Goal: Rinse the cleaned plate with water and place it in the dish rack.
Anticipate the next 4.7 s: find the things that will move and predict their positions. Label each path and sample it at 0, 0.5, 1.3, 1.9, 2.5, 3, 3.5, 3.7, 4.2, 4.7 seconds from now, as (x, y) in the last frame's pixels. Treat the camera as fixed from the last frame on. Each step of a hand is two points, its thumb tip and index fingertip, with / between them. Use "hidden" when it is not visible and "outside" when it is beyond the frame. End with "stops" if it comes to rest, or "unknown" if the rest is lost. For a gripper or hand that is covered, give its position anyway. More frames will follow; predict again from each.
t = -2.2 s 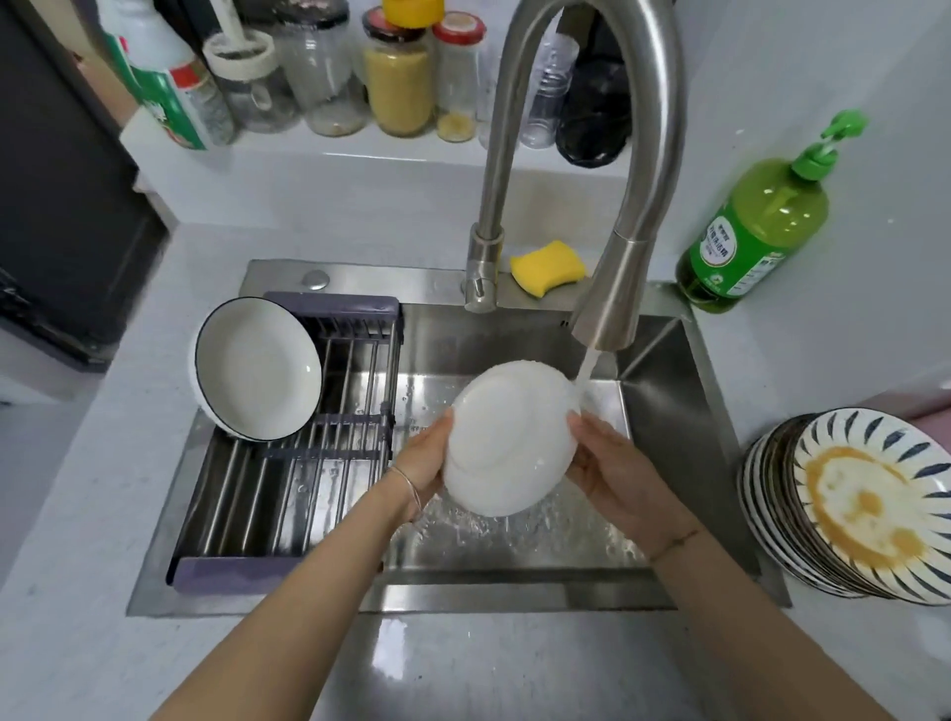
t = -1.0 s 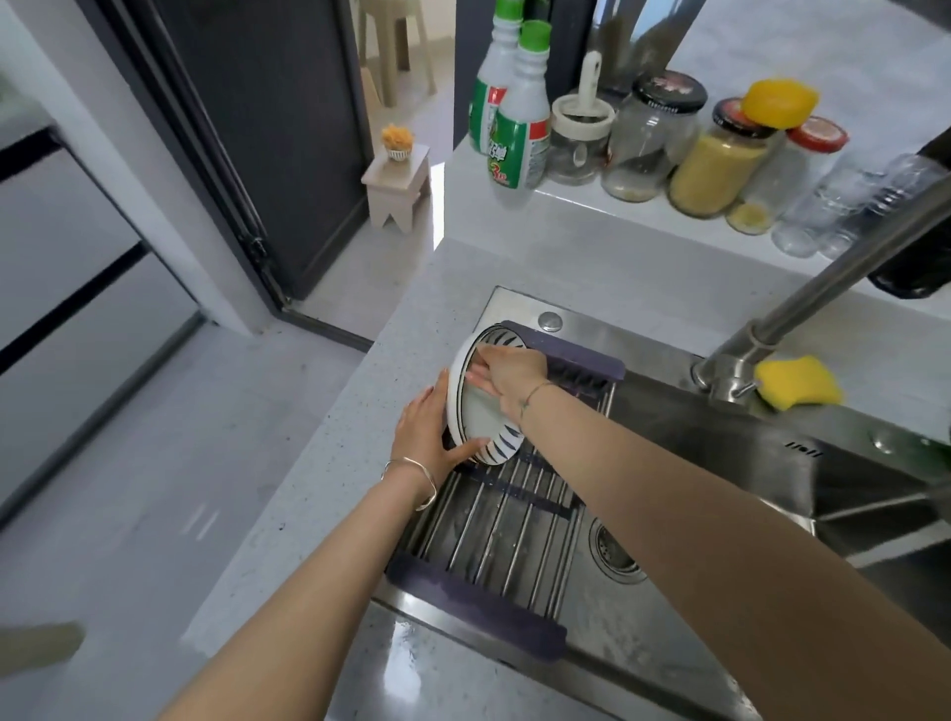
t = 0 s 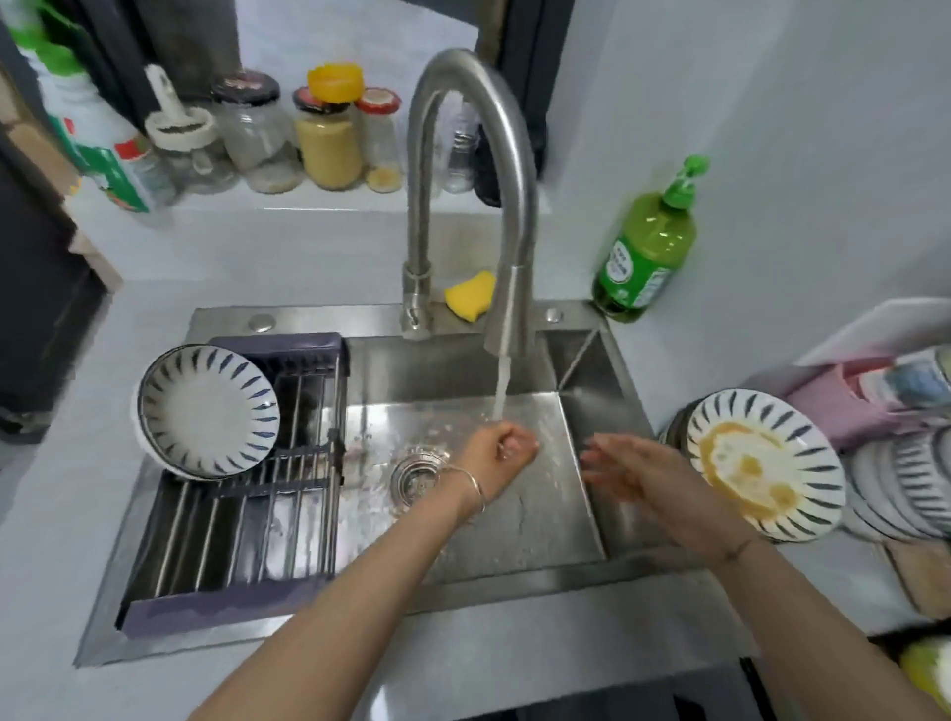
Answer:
white plate with blue petal rim: (764, 464) (762, 463) (765, 434) (500, 437) (491, 438) (486, 429) (487, 443) (481, 432) (486, 431) (474, 463)
left hand: (529, 450)/(530, 452) (700, 439)/(671, 451) (677, 425)/(663, 442) (430, 413)/(454, 418) (415, 423)/(445, 428) (414, 413)/(432, 415) (445, 426)/(435, 414) (440, 417)/(431, 416) (416, 406)/(441, 427) (434, 427)/(422, 441)
right hand: (596, 438)/(583, 442) (822, 481)/(843, 508) (847, 439)/(845, 454) (559, 435)/(546, 427) (550, 421)/(536, 415) (547, 415)/(536, 407) (541, 446)/(536, 437) (523, 441)/(532, 398) (500, 443)/(494, 448) (524, 433)/(506, 426)

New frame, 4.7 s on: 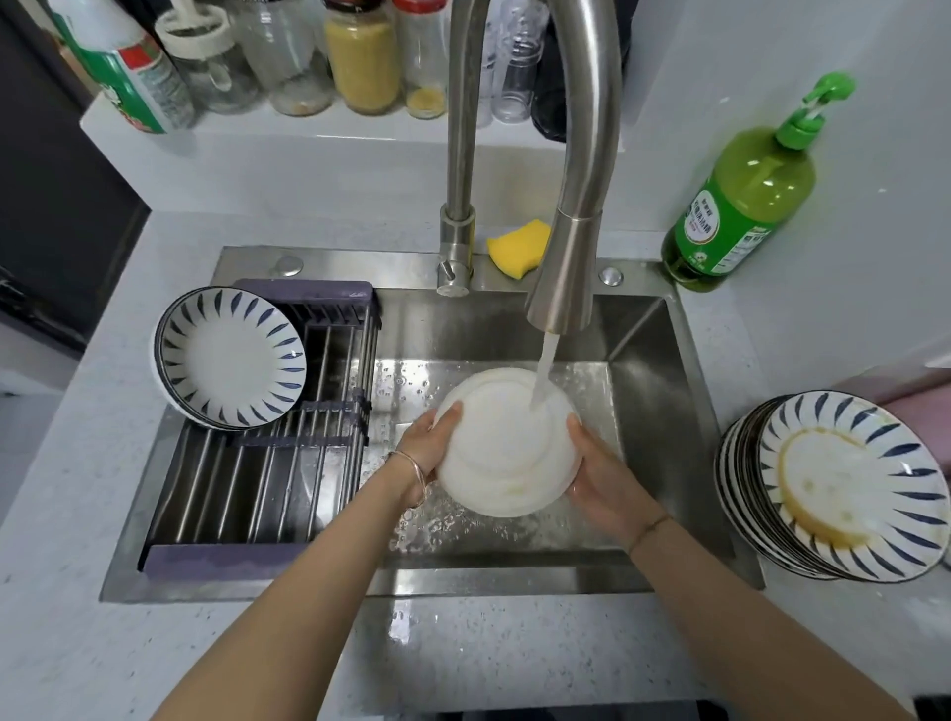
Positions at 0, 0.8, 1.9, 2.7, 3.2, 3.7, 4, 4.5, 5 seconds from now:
white plate with blue petal rim: (507, 442) (503, 423) (526, 395) (511, 428) (539, 422) (521, 401) (531, 407) (523, 418) (488, 424)
left hand: (465, 398)/(453, 409) (460, 398)/(447, 415) (449, 384)/(485, 408) (453, 380)/(480, 365) (492, 421)/(489, 419) (453, 388)/(460, 385) (467, 388)/(486, 414) (476, 374)/(476, 402) (440, 386)/(438, 387)
right hand: (566, 415)/(546, 403) (567, 392)/(543, 382) (607, 357)/(576, 359) (593, 420)/(572, 403) (621, 425)/(608, 411) (576, 433)/(597, 380) (543, 479)/(532, 460) (574, 398)/(552, 391) (556, 418)/(536, 410)

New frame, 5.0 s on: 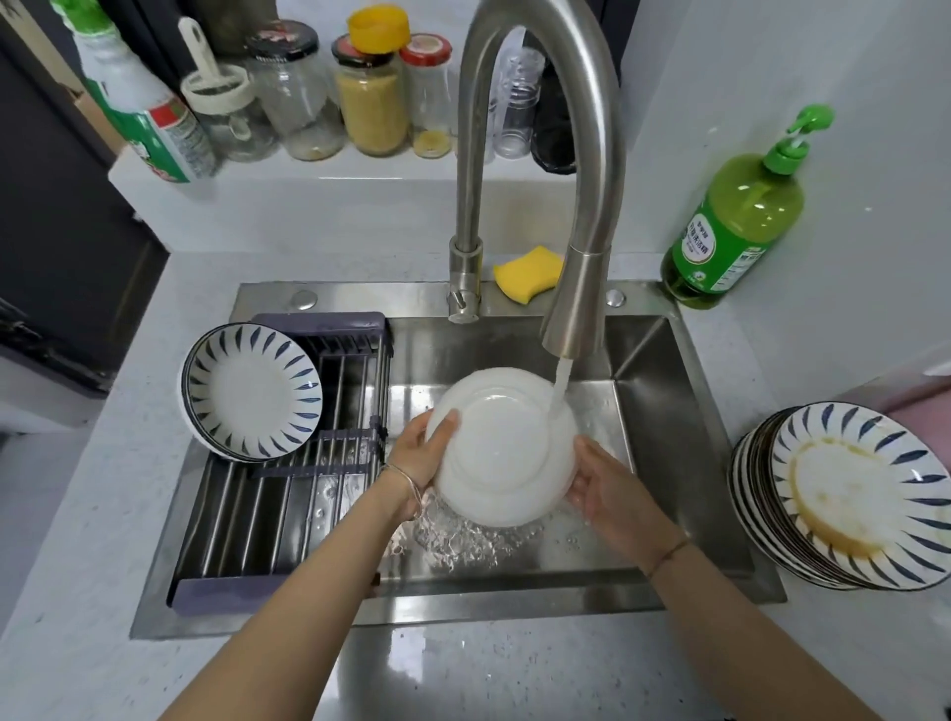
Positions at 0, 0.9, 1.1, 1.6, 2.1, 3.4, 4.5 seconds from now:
white plate with blue petal rim: (502, 446) (279, 390) (264, 390) stops
white plate with blue petal rim: (866, 495) (866, 495) (866, 495) (866, 495) (866, 495) (852, 490) (538, 428)
left hand: (456, 411)/(453, 412) (236, 448)/(151, 378) (240, 435)/(187, 384) (246, 434)/(194, 384) (347, 401)/(343, 396) (770, 461)/(746, 468) (462, 410)/(486, 419)
right hand: (571, 438)/(550, 431) (244, 348)/(253, 344) (206, 350)/(207, 356) (185, 377)/(194, 372) (436, 396)/(430, 394) (940, 514)/outside (603, 415)/(588, 408)

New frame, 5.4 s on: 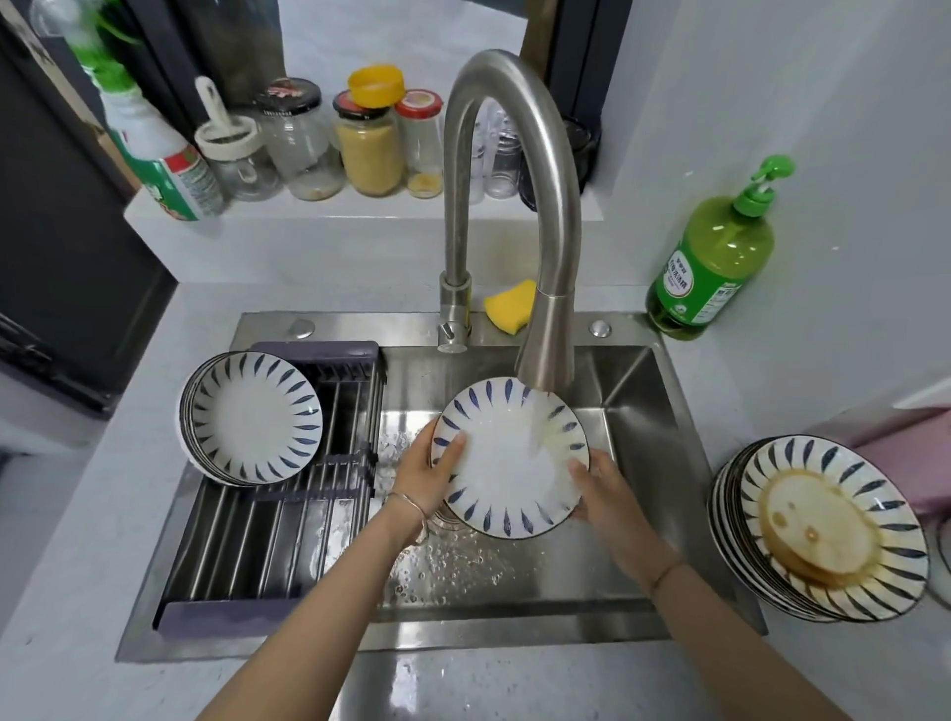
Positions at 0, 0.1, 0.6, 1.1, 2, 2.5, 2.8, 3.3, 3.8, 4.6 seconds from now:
white plate with blue petal rim: (510, 456) (507, 447) (528, 480) (515, 444) (527, 497) (518, 459) (524, 484) (546, 477) (529, 471) (540, 455)
left hand: (465, 435)/(462, 419) (461, 428)/(455, 417) (488, 457)/(478, 445) (464, 412)/(474, 434) (495, 461)/(478, 465) (474, 439)/(461, 424) (481, 465)/(468, 474) (476, 437)/(506, 463) (469, 466)/(487, 446) (493, 471)/(507, 474)
right hand: (567, 459)/(563, 450) (566, 448)/(565, 436) (581, 492)/(585, 468) (537, 493)/(528, 485) (585, 472)/(568, 463) (580, 429)/(561, 417) (576, 435)/(557, 432) (604, 443)/(582, 444) (588, 416)/(569, 425) (600, 437)/(588, 428)

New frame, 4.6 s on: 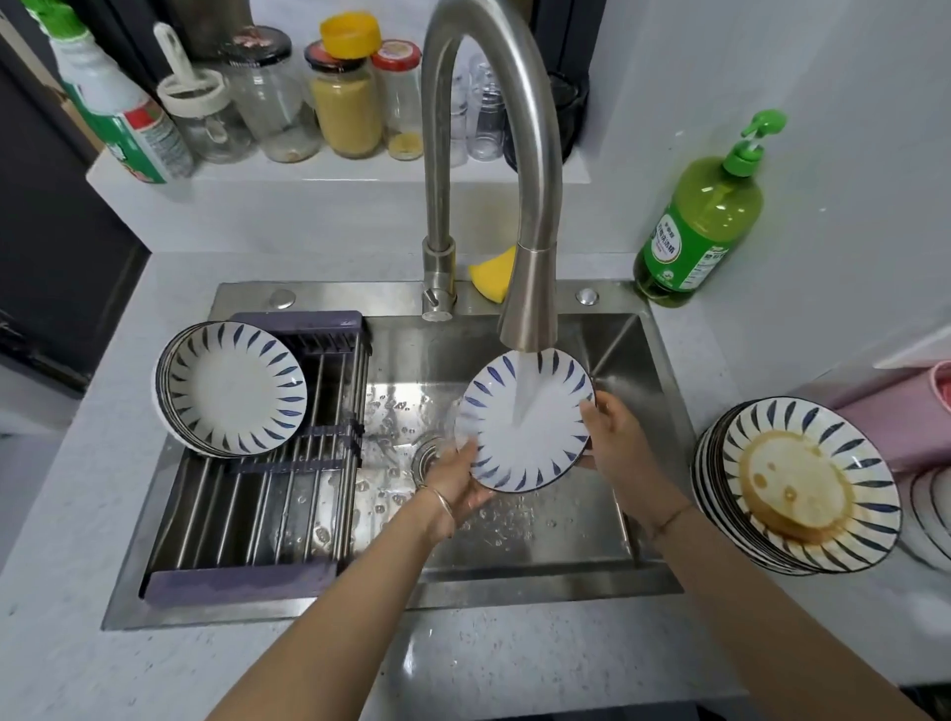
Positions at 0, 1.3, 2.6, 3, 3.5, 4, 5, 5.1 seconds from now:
white plate with blue petal rim: (525, 419) (511, 425) (317, 376) (266, 385) (263, 387) (246, 387) stops
white plate with blue petal rim: (810, 483) (810, 483) (810, 483) (810, 483) (810, 483) (810, 483) (779, 477) (780, 477)
left hand: (479, 438)/(493, 441) (464, 389)/(468, 402) (199, 385)/(194, 367) (212, 426)/(162, 374) (222, 422)/(161, 373) (318, 385)/(311, 376) (737, 458)/(707, 462) (735, 453)/(710, 453)
right hand: (585, 401)/(574, 393) (545, 411)/(527, 412) (283, 332)/(290, 337) (191, 344)/(205, 344) (168, 362)/(188, 359) (379, 402)/(375, 400) (866, 516)/(896, 552) (870, 517)/(904, 551)

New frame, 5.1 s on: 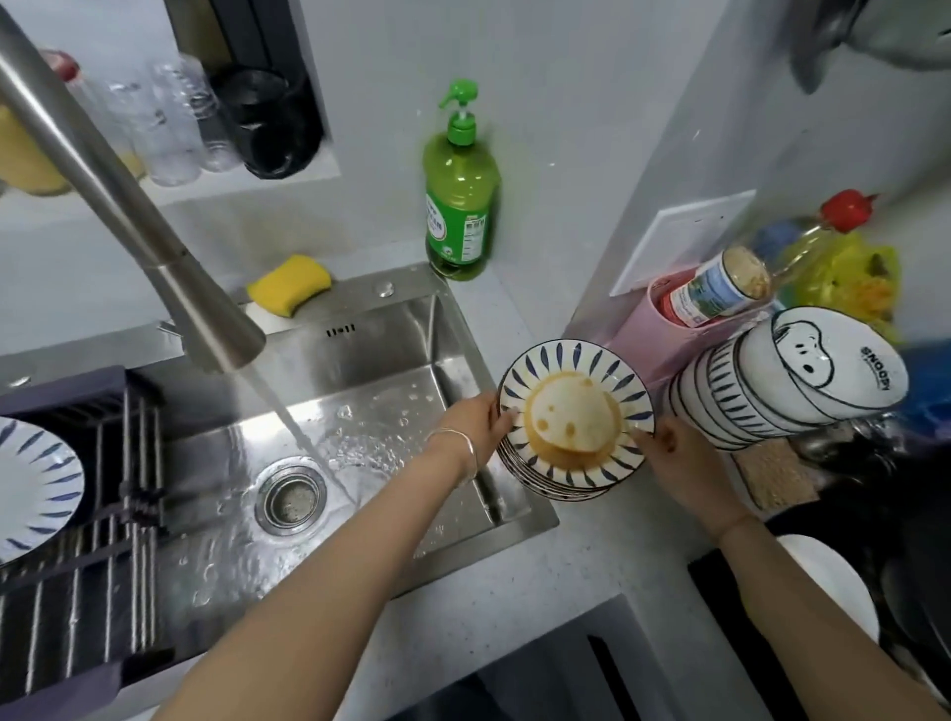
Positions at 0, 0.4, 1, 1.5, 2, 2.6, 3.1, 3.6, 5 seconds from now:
white plate with blue petal rim: (575, 413) (569, 399) (326, 439) (310, 434) (313, 448) (330, 446) (328, 435) (336, 478) (349, 457)
left hand: (514, 406)/(501, 412) (502, 401)/(491, 412) (222, 436)/(260, 437) (206, 452)/(267, 448) (225, 450)/(240, 446) (259, 445)/(265, 463) (233, 428)/(271, 444) (278, 461)/(270, 473) (276, 455)/(280, 463)
right hand: (631, 429)/(653, 450) (634, 403)/(639, 406) (379, 427)/(371, 407) (345, 406)/(342, 389) (362, 441)/(358, 428) (320, 506)/(317, 455) (325, 417)/(319, 426) (365, 434)/(352, 431) (386, 413)/(382, 406)

